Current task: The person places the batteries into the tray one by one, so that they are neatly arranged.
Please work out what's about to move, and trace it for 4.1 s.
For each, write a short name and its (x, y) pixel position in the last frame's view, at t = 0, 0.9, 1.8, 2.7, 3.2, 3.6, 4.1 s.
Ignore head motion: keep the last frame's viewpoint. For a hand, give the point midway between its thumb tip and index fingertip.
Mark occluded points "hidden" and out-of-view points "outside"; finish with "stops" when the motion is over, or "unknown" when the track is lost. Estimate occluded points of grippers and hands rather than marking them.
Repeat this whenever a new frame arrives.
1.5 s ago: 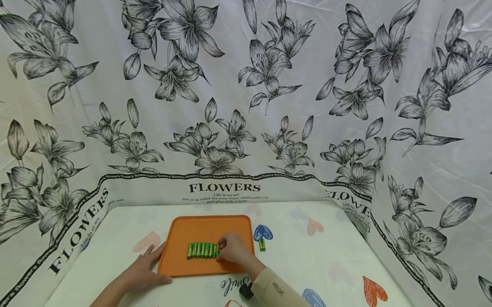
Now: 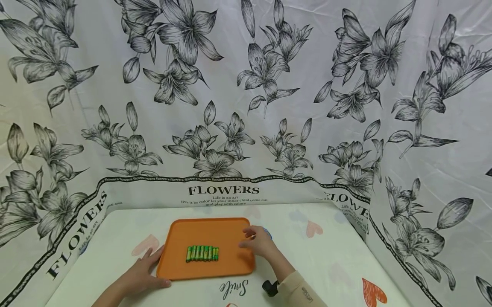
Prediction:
green battery: (263, 246) (263, 246) (264, 245) (245, 235) (232, 239) (224, 247) (220, 253)
right hand: (235, 239) (256, 250) (257, 248) (239, 239) (225, 243) (216, 251) (212, 256)

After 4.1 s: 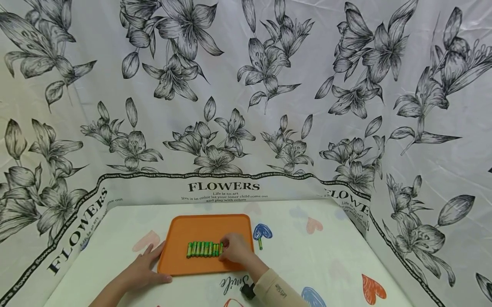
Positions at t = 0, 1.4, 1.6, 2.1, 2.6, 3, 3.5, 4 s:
green battery: (261, 243) (261, 243) (261, 243) (260, 242) (256, 237) (243, 238) (226, 245) (224, 249)
right hand: (212, 253) (248, 238) (253, 238) (253, 245) (250, 241) (236, 242) (218, 249) (215, 252)

